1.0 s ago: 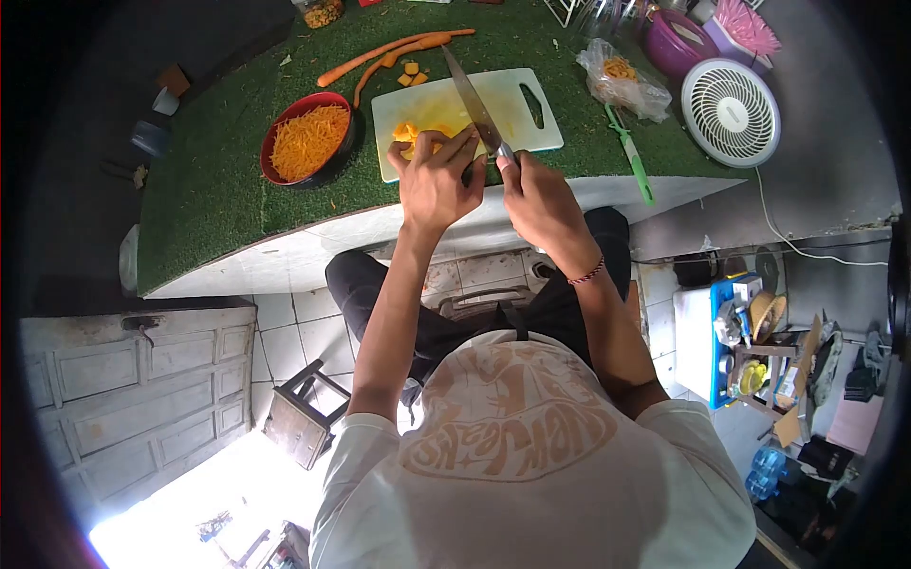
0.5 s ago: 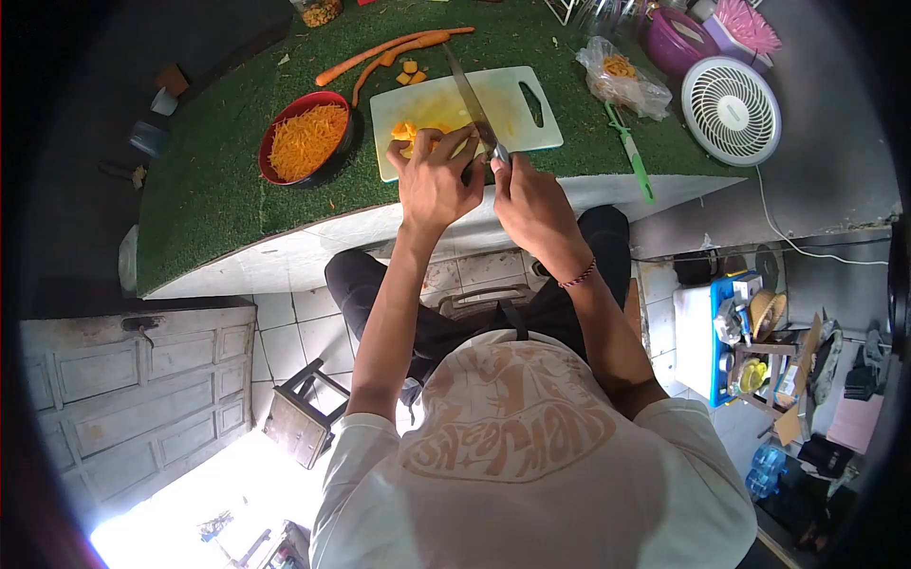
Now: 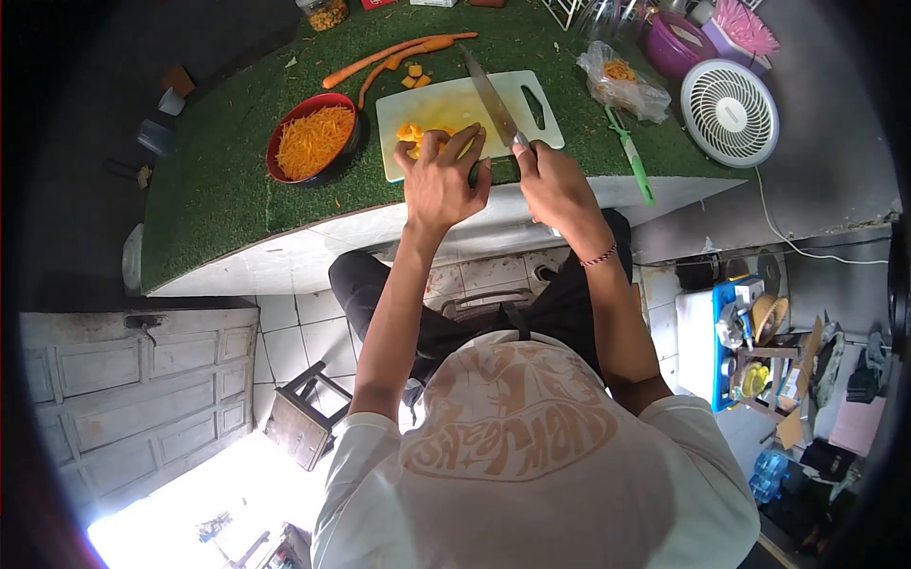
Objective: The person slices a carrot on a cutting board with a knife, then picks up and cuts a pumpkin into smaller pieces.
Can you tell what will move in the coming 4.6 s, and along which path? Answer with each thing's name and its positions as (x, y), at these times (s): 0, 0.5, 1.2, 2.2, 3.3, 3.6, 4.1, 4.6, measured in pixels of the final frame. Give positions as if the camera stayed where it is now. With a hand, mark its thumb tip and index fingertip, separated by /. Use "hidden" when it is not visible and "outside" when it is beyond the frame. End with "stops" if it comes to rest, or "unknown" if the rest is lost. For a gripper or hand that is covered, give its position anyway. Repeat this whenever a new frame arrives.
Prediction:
large steel kitchen knife: (510, 132) (495, 135) (489, 127) (517, 136) (507, 141) stops
pile of orange carrot slices: (411, 135) (411, 135) (411, 135) (427, 141) (435, 140) (439, 139) (439, 134) (450, 140)
left hand: (479, 165)/(482, 137) (478, 163)/(480, 141) (480, 163)/(479, 141) (418, 138)/(421, 117) (442, 144)/(438, 132) (437, 134)/(438, 128) (436, 123)/(441, 118) (461, 143)/(457, 133)
right hand: (518, 146)/(525, 169) (509, 161)/(521, 176) (494, 140)/(509, 157) (521, 143)/(532, 172) (512, 158)/(528, 173) (511, 162)/(526, 174) (512, 163)/(525, 173) (519, 158)/(531, 184)

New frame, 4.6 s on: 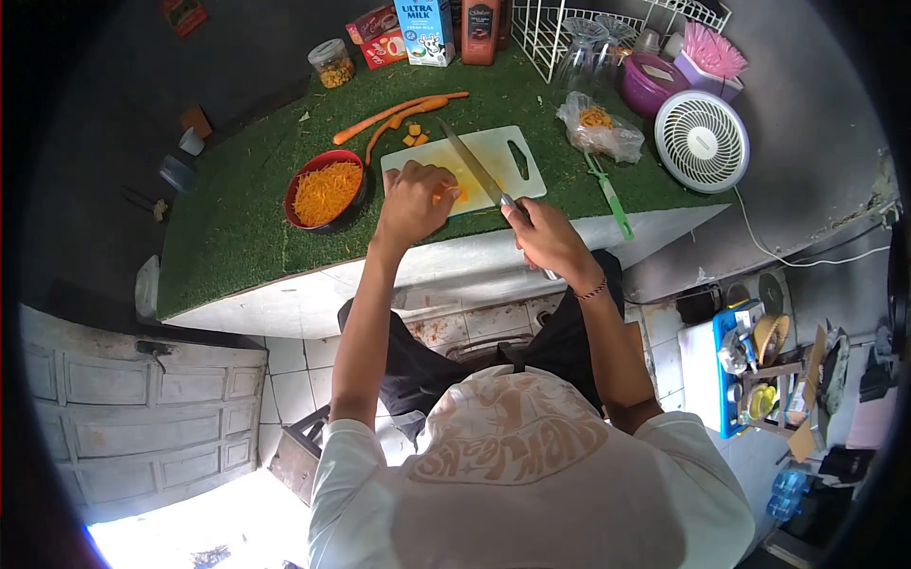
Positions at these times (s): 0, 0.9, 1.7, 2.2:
large steel kitchen knife: (497, 193) (483, 193) stops
right hand: (504, 207)/(516, 229) (491, 202)/(502, 227) (488, 209)/(504, 227) (477, 216)/(498, 218)

